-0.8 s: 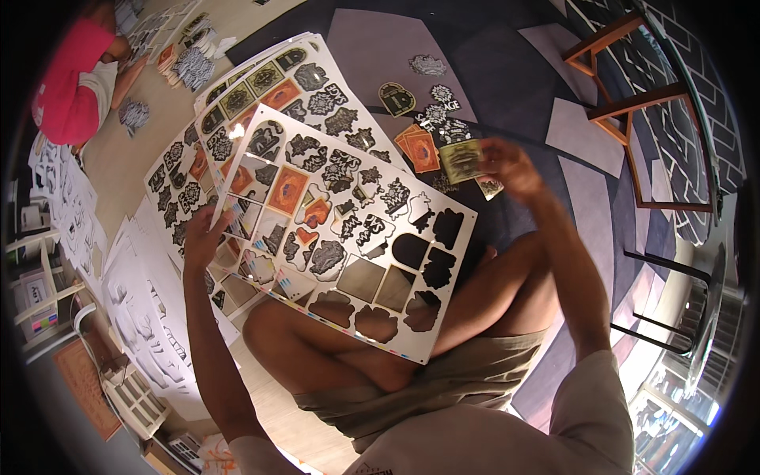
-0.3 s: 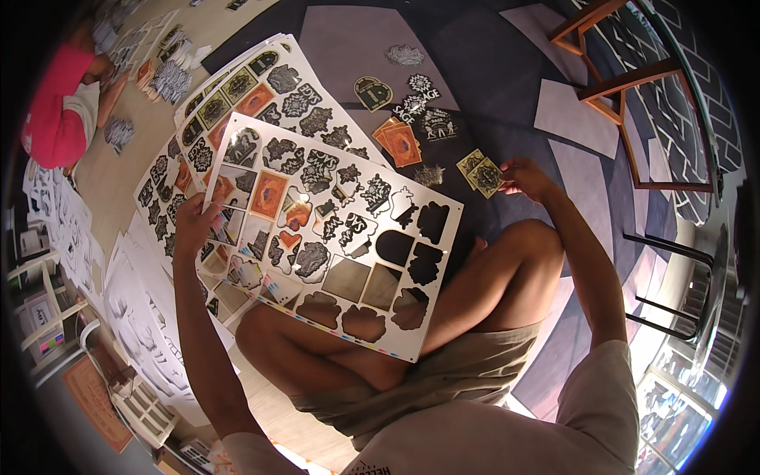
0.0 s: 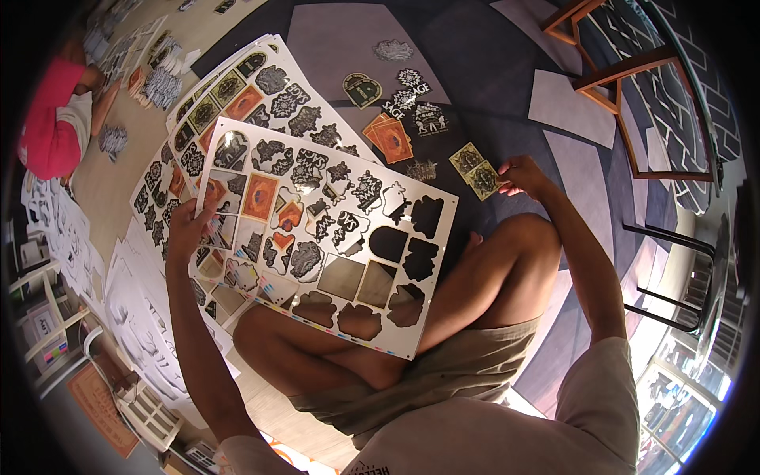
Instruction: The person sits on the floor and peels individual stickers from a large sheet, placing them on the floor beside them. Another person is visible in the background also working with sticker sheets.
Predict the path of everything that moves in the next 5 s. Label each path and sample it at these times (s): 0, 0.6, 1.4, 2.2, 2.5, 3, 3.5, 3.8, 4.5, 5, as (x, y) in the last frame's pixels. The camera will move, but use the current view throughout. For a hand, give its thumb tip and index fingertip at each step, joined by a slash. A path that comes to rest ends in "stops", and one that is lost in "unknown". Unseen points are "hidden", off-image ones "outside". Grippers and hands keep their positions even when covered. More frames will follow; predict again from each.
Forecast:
large white die-cut sticker sheet: (318, 235) (316, 237) (307, 236) (302, 241) (307, 237) (307, 230) (316, 236) (313, 229) (259, 230) (138, 352)
green-gold rectangular sticker: (483, 180) (481, 183) (468, 165) stops
dark arch-shaped sticker: (232, 150) (228, 150) (235, 148) (232, 158) (235, 168) (264, 107) (353, 97) stops
orange rectangular sticker: (259, 197) (256, 197) (261, 197) (249, 205) (252, 202) (254, 202) (266, 194) (256, 197) (256, 241) (426, 227)
left hand: (213, 206)/(212, 207) (209, 201)/(208, 200) (233, 191)/(232, 183) (223, 178)/(223, 183) (226, 182)/(226, 176) (227, 189)/(209, 169) (270, 201)/(241, 201) (256, 202)/(241, 213) (191, 235)/(210, 239) (82, 393)/(88, 386)
right hand: (498, 177)/(500, 174) (496, 180)/(497, 178) (290, 179)/(291, 162) (236, 157)/(238, 120) (237, 169)/(235, 154) (275, 125)/(273, 103) (338, 113)/(341, 92) (285, 192)/(293, 183) (264, 244)/(267, 242) (434, 228)/(432, 225)

